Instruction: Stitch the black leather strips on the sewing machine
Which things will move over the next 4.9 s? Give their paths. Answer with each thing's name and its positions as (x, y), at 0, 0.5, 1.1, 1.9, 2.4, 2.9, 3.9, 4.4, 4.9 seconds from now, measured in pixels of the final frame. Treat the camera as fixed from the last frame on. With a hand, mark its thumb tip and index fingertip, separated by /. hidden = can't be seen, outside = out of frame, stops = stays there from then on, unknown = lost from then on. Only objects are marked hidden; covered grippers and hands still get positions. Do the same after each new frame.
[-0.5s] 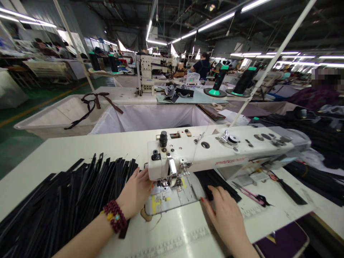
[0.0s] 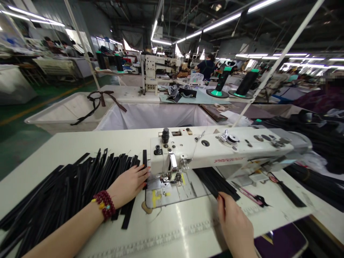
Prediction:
black leather strip: (145, 163) (135, 172) stops
black leather strip: (211, 186) (165, 213) (163, 205) (165, 208) (164, 201) (163, 192) (160, 182) (136, 186) (164, 214)
left hand: (144, 181)/(149, 178) (151, 194)/(159, 184) (156, 204)/(162, 190) (157, 209)/(164, 194) (157, 198)/(161, 186) (157, 197)/(160, 186) unknown
right hand: (220, 200)/(219, 196) (177, 247)/(169, 245) (171, 234)/(164, 233) (174, 245)/(166, 241) (163, 239)/(164, 222) (164, 210)/(162, 201) (164, 195)/(160, 191) (154, 242)/(147, 234) (175, 248)/(167, 242)

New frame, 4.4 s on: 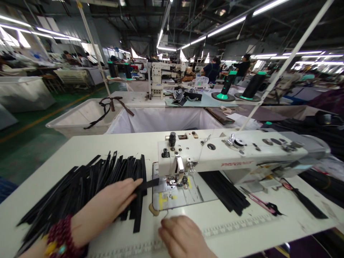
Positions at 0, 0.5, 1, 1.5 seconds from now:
black leather strip: (144, 186) (171, 216) (171, 211) (170, 206)
left hand: (134, 193)/(142, 187) (161, 204)/(170, 198) (163, 205)/(169, 194) (165, 199)/(168, 187)
right hand: (161, 242)/(155, 234) (182, 251)/(174, 245) (181, 237)/(171, 229) (179, 230)/(170, 219)

